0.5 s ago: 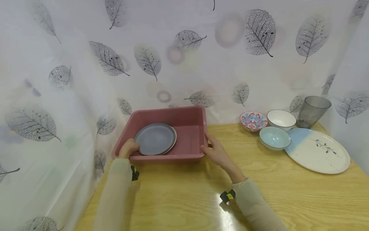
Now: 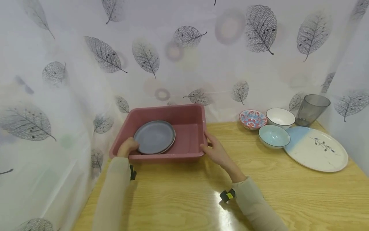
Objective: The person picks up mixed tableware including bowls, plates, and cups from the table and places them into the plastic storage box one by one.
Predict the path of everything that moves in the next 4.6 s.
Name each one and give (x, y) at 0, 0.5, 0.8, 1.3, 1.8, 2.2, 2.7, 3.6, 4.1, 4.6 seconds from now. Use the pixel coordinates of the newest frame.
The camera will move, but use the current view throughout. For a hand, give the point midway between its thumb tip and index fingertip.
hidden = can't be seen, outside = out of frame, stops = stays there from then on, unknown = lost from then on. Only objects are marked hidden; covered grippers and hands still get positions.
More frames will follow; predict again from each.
left hand: (134, 146) (137, 149) (137, 150) (135, 148) (138, 149) (137, 150) (133, 142) (130, 140) (130, 138) (132, 129)

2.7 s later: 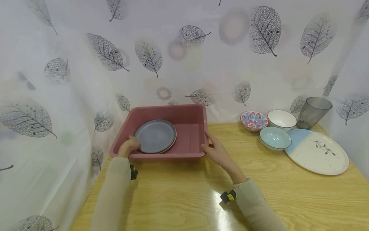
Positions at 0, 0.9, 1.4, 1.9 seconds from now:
left hand: (133, 141) (131, 139) (131, 137) (133, 128)

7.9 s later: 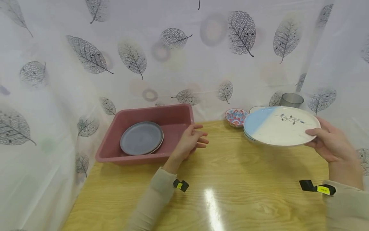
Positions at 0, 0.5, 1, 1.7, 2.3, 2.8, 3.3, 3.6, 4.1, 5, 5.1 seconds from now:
blue and white plate with sprig pattern: hidden hidden (240, 126) (225, 123) (212, 119) (197, 114) (182, 113) (174, 115) (164, 117) (143, 125) (142, 126)
left hand: (203, 129) (215, 126) (215, 126) (201, 123) (189, 120) (175, 117) (161, 118) (154, 120) (145, 123) (124, 132) (123, 133)

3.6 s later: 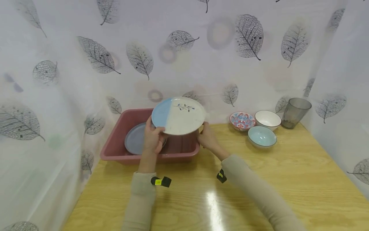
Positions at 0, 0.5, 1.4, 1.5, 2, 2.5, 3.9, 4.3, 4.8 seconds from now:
blue and white plate with sprig pattern: (179, 116) (169, 117) (148, 125) (147, 126) (142, 130) (143, 131) (143, 134) stops
left hand: (159, 121) (150, 123) (129, 131) (128, 132) (125, 136) (126, 136) (122, 140) stops

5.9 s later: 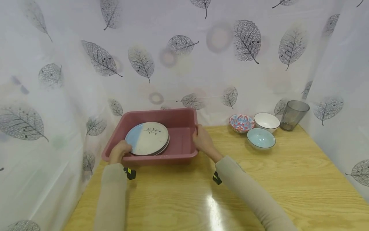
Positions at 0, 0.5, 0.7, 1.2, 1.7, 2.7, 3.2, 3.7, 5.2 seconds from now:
left hand: (127, 150) (128, 150) (126, 146) (123, 134) (125, 127) (163, 122) (175, 124) (178, 127) (179, 128)
right hand: (194, 128) (195, 127) (194, 128) (194, 134) (200, 139) (232, 127) (248, 124) (261, 124) (281, 135)

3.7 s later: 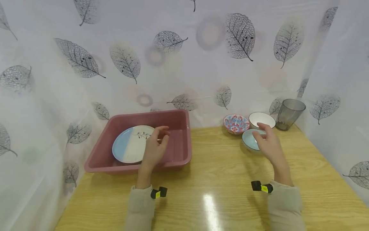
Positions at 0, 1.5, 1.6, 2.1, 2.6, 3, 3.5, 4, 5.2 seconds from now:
light blue bowl: (254, 140) (254, 140) (254, 140) (254, 140) (257, 140) (257, 140) (259, 142) (263, 140) (250, 129)
left hand: (168, 132) (169, 133) (168, 133) (169, 133) (169, 133) (168, 133) (168, 133) (168, 133) (177, 135)
right hand: (256, 126) (278, 137) (275, 137) (269, 137) (267, 137) (267, 139) (268, 140) (271, 139) (256, 126)

